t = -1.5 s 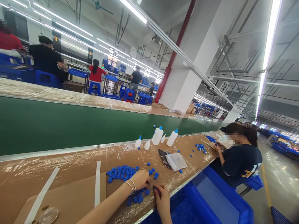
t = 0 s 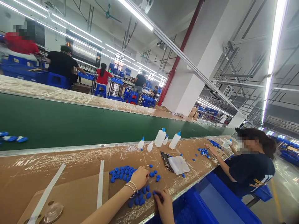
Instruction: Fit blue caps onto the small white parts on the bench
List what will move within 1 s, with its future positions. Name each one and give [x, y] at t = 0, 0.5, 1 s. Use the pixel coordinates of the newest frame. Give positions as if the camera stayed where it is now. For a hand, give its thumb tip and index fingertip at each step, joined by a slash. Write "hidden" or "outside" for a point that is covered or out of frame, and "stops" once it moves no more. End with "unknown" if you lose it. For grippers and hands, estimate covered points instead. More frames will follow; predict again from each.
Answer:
left hand: [149, 180]/[147, 178] [152, 176]/[151, 173] unknown
right hand: [155, 195]/[152, 193] [163, 182]/[159, 177] [161, 186]/[155, 179]

